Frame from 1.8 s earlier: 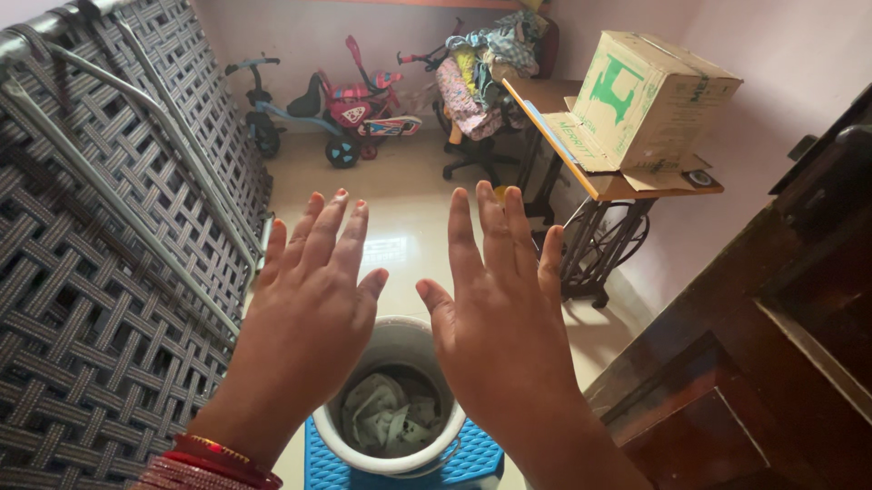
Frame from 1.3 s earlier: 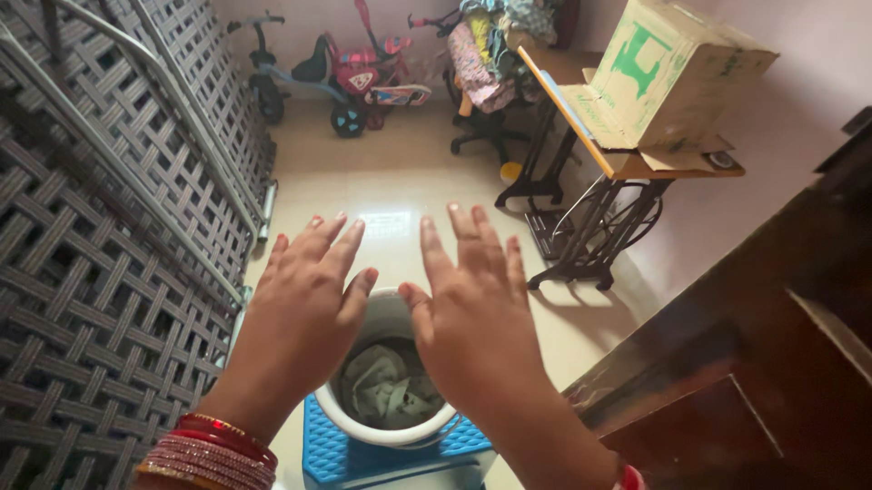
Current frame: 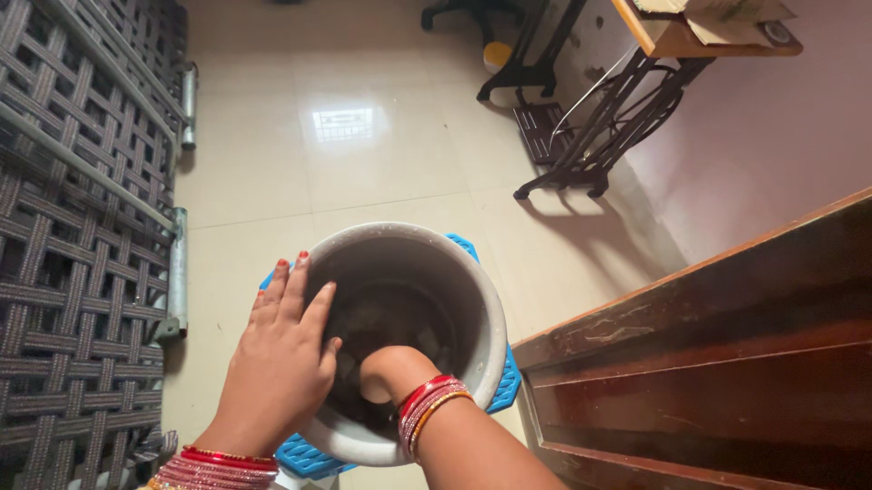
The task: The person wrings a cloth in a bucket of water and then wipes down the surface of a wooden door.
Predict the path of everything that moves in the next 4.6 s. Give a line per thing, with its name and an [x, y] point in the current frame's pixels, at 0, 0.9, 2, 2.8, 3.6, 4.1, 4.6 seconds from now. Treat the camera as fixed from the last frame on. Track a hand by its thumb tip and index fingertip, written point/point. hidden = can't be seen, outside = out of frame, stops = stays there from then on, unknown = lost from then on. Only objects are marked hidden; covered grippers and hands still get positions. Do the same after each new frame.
grey-green cloth: [371, 365] [423, 317] [433, 280] [434, 304] [476, 324] [466, 290] [449, 310]
left hand: [335, 342]/[329, 279] [434, 383]/[427, 319] [417, 255]/[389, 227] [452, 289]/[421, 268] [477, 253]/[452, 213] [500, 299]/[487, 290] [436, 240]/[440, 278]
right hand: [383, 388]/[381, 388] [448, 242]/[426, 246] [429, 319]/[441, 268] [408, 356]/[412, 343] [455, 306]/[446, 318] [430, 334]/[441, 333] [433, 343]/[457, 289]

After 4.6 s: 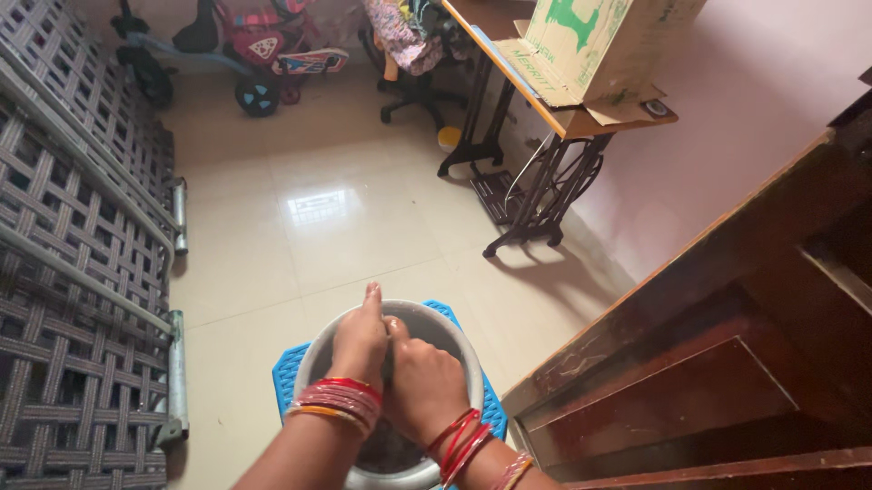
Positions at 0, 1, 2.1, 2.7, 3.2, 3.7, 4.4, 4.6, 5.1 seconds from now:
grey-green cloth: [387, 340] [393, 333] [411, 291] [848, 53] hidden hidden hidden hidden hidden
left hand: [373, 283]/[386, 315] [420, 312]/[415, 325] [389, 250]/[371, 269] [848, 11]/[786, 61] unknown
right hand: [377, 372]/[394, 322] [352, 365]/[354, 359] [397, 328]/[441, 265] [807, 120]/outside unknown

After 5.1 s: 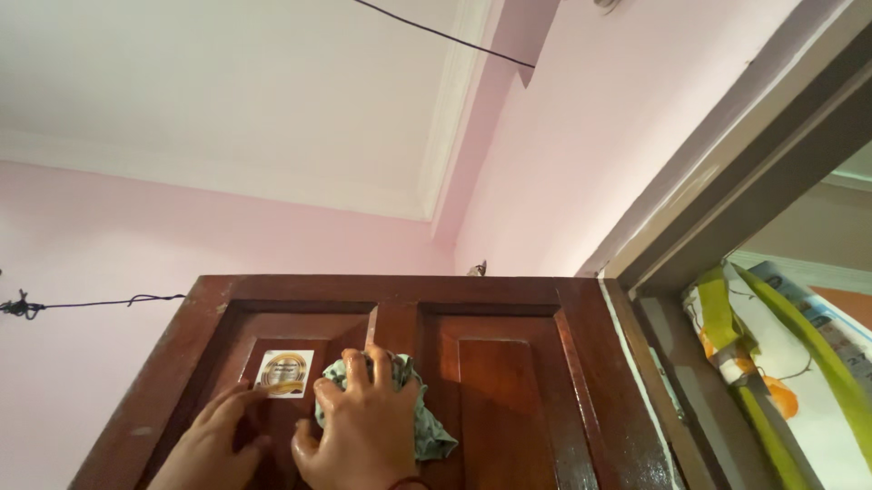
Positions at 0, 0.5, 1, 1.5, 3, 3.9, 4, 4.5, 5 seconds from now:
grey-green cloth: [388, 397] [360, 420] [342, 437] [304, 470] outside outside stops
left hand: [265, 443]/[259, 387] outside/[245, 424] outside/[227, 454] outside outside outside outside outside outside
right hand: [311, 433]/[323, 396] [284, 443]/[289, 434] [275, 474]/[269, 459] outside outside outside outside stops

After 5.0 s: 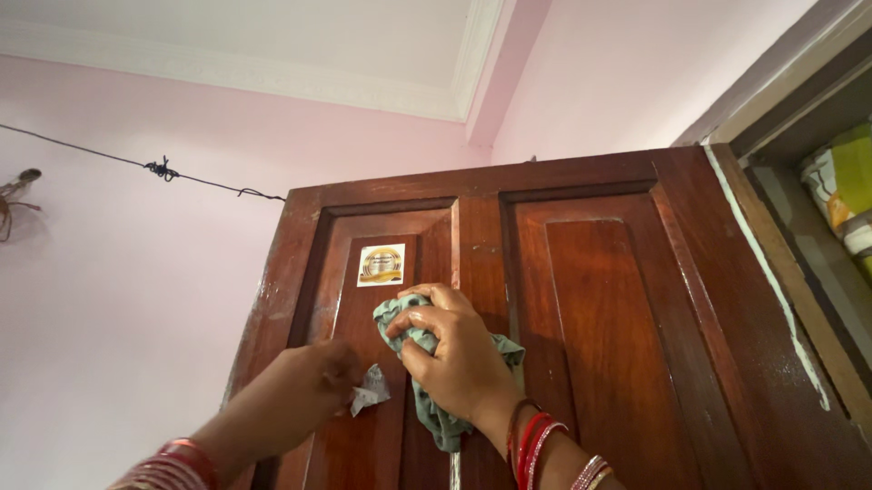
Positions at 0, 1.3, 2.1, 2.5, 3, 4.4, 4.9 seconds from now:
grey-green cloth: [439, 367] [438, 370] [452, 280] [455, 271] [454, 267] [430, 276] [451, 266]
white paper sticker scrap: [362, 397] [292, 451] hidden hidden hidden hidden hidden
left hand: [351, 381]/[357, 383] [306, 415]/[309, 414] [368, 284]/[363, 266] [370, 281]/[364, 261] [374, 266]/[365, 263] [367, 254]/[351, 258] [352, 257]/[340, 233]
right hand: [409, 344]/[394, 338] [403, 350]/[395, 345] [421, 260]/[406, 243] [425, 250]/[409, 236] [425, 246]/[411, 233] [400, 265]/[399, 242] [427, 271]/[401, 242]

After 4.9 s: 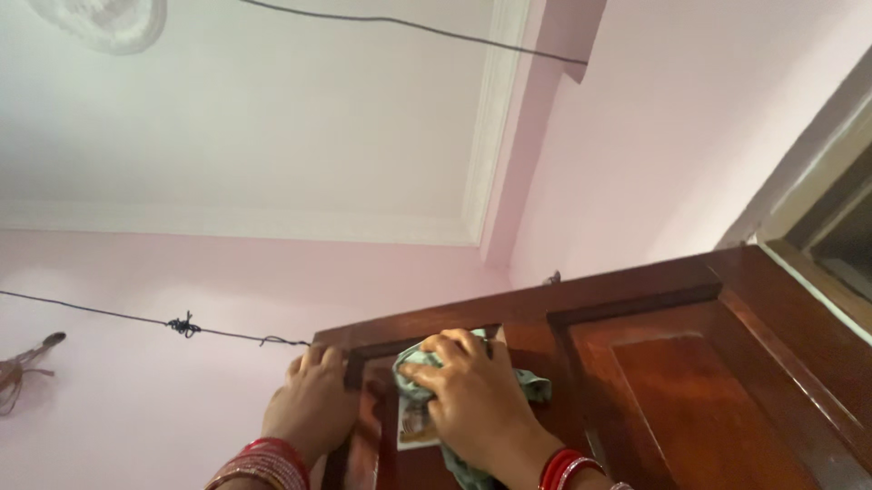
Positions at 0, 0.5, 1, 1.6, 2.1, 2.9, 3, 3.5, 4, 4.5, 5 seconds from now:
grey-green cloth: [461, 392] [465, 355] [395, 363] [450, 349] [416, 348] [378, 340] [381, 343] [467, 322] [412, 328] [388, 340] [463, 319]
left hand: [350, 389]/[339, 361] [351, 387]/[339, 344] [349, 375]/[340, 333] [348, 368]/[340, 332] [354, 371]/[344, 335] [353, 379]/[311, 319] [343, 368]/[312, 312] [357, 385]/[329, 339] [362, 383]/[327, 330] [348, 378]/[327, 324] [343, 376]/[324, 335]
right hand: [433, 401]/[402, 367] [433, 335]/[412, 324] [373, 354]/[356, 333] [432, 344]/[422, 322] [395, 345]/[383, 332] [345, 342]/[344, 343] [342, 344]/[349, 351] [437, 304]/[435, 297] [389, 321]/[372, 296] [360, 335]/[348, 333] [434, 315]/[424, 296]

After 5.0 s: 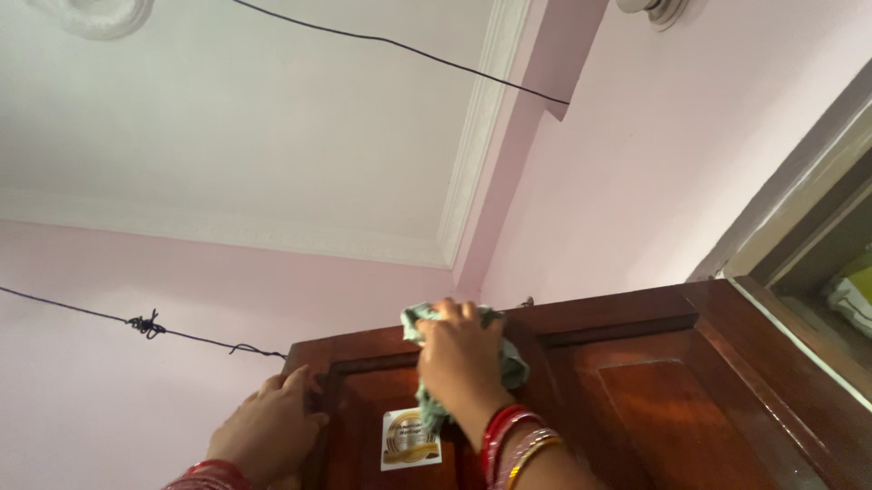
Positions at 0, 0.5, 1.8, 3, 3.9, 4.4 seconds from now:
grey-green cloth: [461, 357] [416, 368] [488, 391] [479, 415] outside [508, 399]
left hand: [320, 416]/[302, 366] [324, 429]/[315, 374] [397, 447]/[382, 394] [395, 449]/[388, 398] [393, 465]/[383, 419] [478, 431]/[427, 355]
right hand: [429, 351]/[418, 328] [391, 381]/[356, 372] [453, 390]/[443, 391] [429, 395]/[438, 380] [445, 484]/outside [497, 345]/[507, 319]

